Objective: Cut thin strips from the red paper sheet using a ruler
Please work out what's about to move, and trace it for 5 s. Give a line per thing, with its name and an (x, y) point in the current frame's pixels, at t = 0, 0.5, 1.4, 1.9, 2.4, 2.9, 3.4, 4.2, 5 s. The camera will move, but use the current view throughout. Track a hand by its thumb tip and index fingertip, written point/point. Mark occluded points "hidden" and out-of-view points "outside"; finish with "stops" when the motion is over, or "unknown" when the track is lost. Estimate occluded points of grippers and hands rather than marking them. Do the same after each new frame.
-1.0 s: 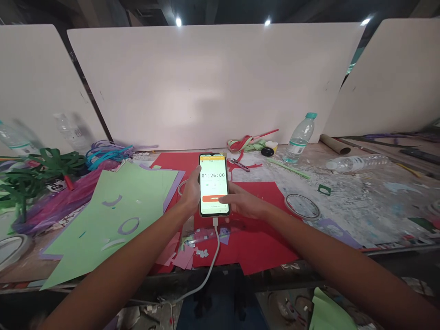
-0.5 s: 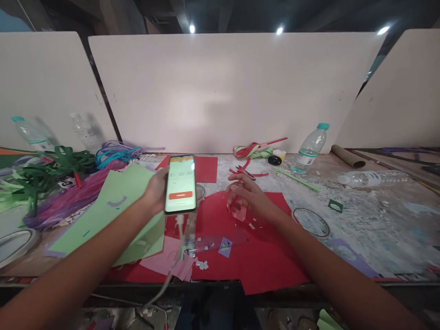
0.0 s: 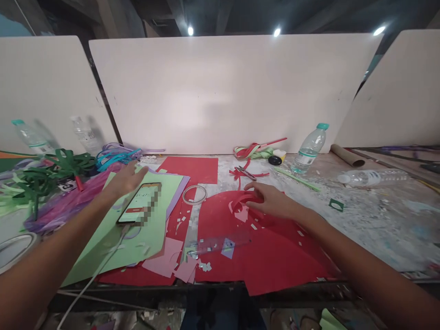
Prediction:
clear plastic ruler: (219, 244) (219, 244) (219, 244) (219, 244) (219, 244) (218, 232) (222, 227) (242, 223) (238, 221)
small red paper sheet: (268, 247) (268, 247) (265, 241) (262, 241) (261, 242) (264, 238) stops
long red paper strip: (236, 201) (238, 186) (231, 186) (234, 187) (232, 189) (228, 185) (227, 187) (231, 185) (235, 187)
left hand: (152, 168)/(143, 163) (238, 190)/(237, 191) (234, 181)/(224, 192) (234, 195)/(230, 202) (234, 198)/(229, 205) (229, 199)/(224, 204) (228, 199)/(225, 204) (230, 228)/(232, 231) (220, 230)/(232, 231)
right hand: (249, 203)/(245, 194) (242, 190)/(244, 196) (237, 210)/(241, 217) (239, 217)/(241, 219) (242, 223)/(249, 220) (241, 232)/(247, 224) (245, 225)/(247, 223) (230, 201)/(239, 201) (235, 204)/(239, 209)

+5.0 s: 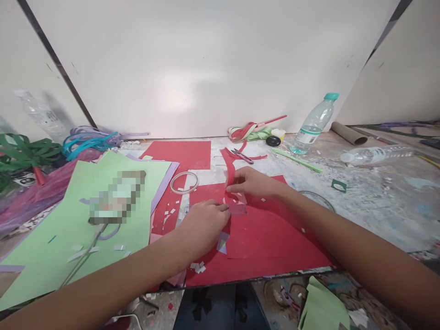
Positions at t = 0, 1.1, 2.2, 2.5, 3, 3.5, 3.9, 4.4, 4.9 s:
clear plastic ruler: (234, 210) (216, 210) (216, 210) (216, 210) (231, 210) (223, 204) (226, 187) (244, 183) (260, 187)
small red paper sheet: (247, 229) (247, 229) (247, 229) (247, 229) (265, 231) (355, 205) hidden hidden hidden
long red paper strip: (230, 172) (236, 186) (177, 152) (173, 160) hidden hidden hidden hidden hidden
left hand: (213, 221)/(227, 221) (245, 173)/(242, 185) (178, 148)/(177, 147) (175, 149)/(173, 136) (223, 213)/(224, 197) (213, 208)/(208, 204) (210, 184)/(208, 182) (202, 163)/(196, 152) (201, 163)/(197, 155)
right hand: (230, 191)/(235, 197) (236, 210)/(241, 217) (229, 154)/(230, 155) (229, 155)/(230, 155) (256, 223)/(263, 210) (338, 187)/(339, 180) (245, 187)/(240, 175) (243, 154)/(247, 160) (245, 153)/(248, 161)

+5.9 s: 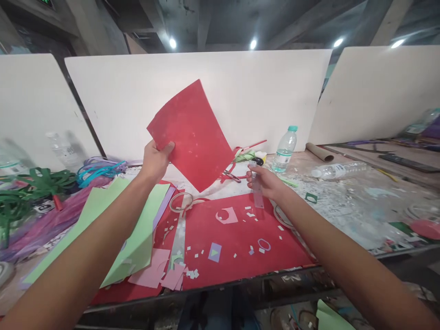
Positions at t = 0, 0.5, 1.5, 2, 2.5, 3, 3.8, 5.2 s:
clear plastic ruler: (257, 188) (283, 188) (226, 225) (226, 228) (214, 227) (200, 234) (197, 237) (233, 237)
large red paper sheet: (192, 135) (234, 243) (258, 278) (270, 278) (255, 276) (234, 279) (230, 276) (217, 278)
left hand: (180, 142)/(177, 140) (210, 258)/(222, 247) (222, 298)/(255, 300) (220, 237)/(212, 205) (210, 237)/(205, 201) (191, 246)/(200, 204) (197, 223)/(201, 205) (232, 220)/(226, 206)
right hand: (248, 167)/(253, 169) (271, 163)/(275, 166) (221, 211)/(216, 204) (217, 227)/(212, 206) (248, 215)/(245, 195) (239, 218)/(244, 207) (231, 210)/(225, 206) (234, 206)/(237, 209)

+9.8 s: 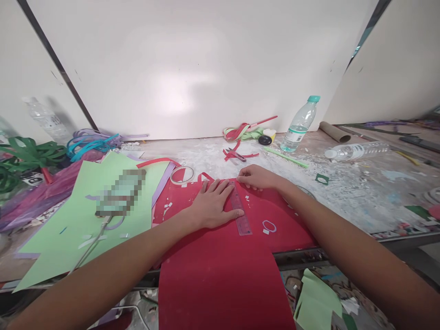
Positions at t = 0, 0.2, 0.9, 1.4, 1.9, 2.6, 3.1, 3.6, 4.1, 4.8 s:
right hand: (239, 181)/(243, 185) (239, 181)/(243, 186) (239, 181)/(242, 185) (238, 181)/(242, 185) (238, 182)/(240, 185) (237, 182)/(239, 186) (240, 187)/(241, 190) (243, 190)/(246, 194) (246, 195)/(252, 196) (247, 198)/(252, 198)

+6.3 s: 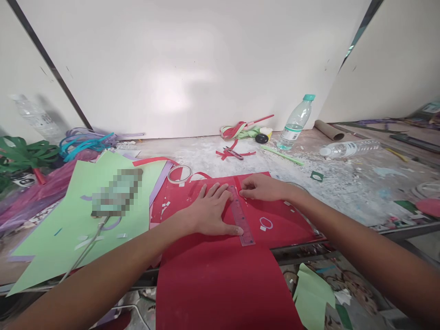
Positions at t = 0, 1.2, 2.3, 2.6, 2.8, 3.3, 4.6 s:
clear plastic ruler: (241, 220) (238, 205) (237, 206) (237, 205) (237, 206) (238, 207) (229, 191)
large red paper sheet: (216, 258) (216, 258) (216, 258) (216, 258) (216, 258) (216, 258) (206, 218)
thin red paper strip: (238, 186) (233, 177) (235, 183) (235, 187) (235, 190) (238, 193) (234, 183)
left hand: (245, 233)/(235, 200) (239, 218)/(234, 182) (239, 218)/(235, 188) (239, 218)/(235, 189) (240, 219)/(235, 187) (240, 218)/(236, 188) (226, 209)/(226, 173)
right hand: (243, 193)/(252, 195) (239, 186)/(243, 192) (244, 195)/(251, 199) (244, 197)/(250, 202) (244, 200)/(252, 204) (246, 206)/(257, 210) (240, 192)/(246, 197)

